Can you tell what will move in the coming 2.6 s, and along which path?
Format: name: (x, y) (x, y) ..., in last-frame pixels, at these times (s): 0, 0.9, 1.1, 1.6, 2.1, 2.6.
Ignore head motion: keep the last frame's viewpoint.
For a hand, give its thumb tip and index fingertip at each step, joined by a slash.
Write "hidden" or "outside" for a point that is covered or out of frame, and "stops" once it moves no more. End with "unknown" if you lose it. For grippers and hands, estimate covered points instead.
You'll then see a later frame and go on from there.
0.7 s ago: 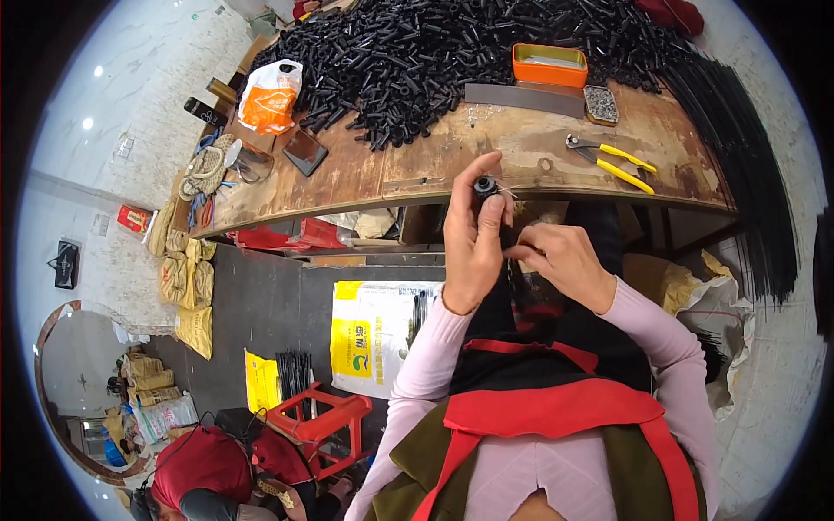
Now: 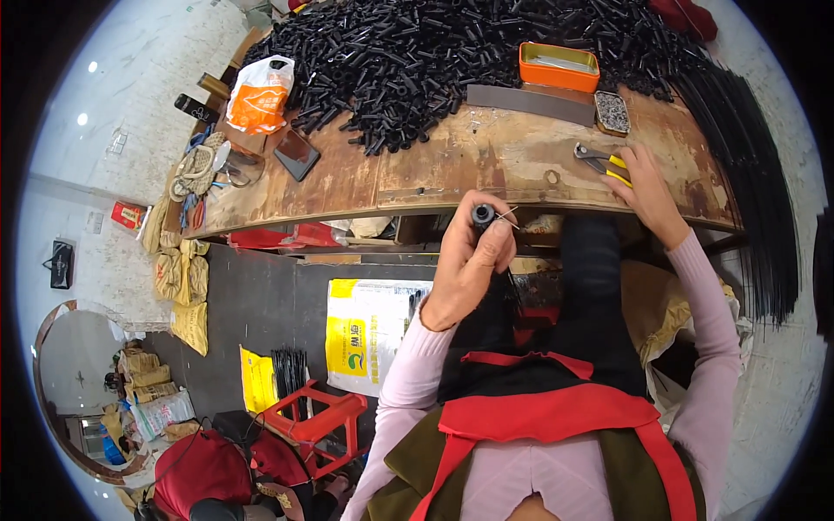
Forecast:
black umbrella frame with wire-tied tip: (483, 215) (513, 297) (518, 342) (527, 313) (533, 293) (547, 278)
yellow-handled cutting pliers: (610, 164) (600, 364) (604, 442) (620, 409) (626, 368) (647, 364)
left hand: (506, 225)/(505, 217) (546, 316)/(547, 260) (551, 378)/(563, 316) (552, 341)/(566, 293) (558, 317)/(570, 273) (567, 309)/(578, 268)
right hand: (612, 180)/(619, 149) (603, 285)/(585, 253) (602, 392)/(582, 367) (603, 398)/(587, 359) (606, 369)/(596, 325) (621, 372)/(599, 342)

